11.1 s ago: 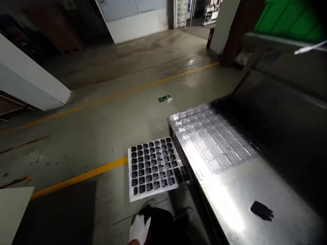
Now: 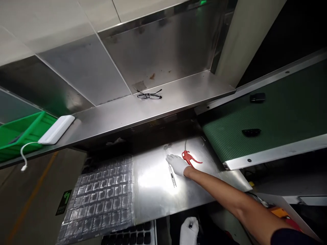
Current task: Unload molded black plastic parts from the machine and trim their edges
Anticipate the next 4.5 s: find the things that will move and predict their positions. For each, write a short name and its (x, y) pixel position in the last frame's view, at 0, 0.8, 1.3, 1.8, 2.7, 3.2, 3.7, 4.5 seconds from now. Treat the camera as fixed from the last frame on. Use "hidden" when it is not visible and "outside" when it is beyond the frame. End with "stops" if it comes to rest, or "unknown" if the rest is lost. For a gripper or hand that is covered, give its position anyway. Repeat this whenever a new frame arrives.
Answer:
black molded plastic part: (191, 225) (169, 210) (150, 197) (129, 219) (137, 228) (142, 236) (144, 224) (111, 212)

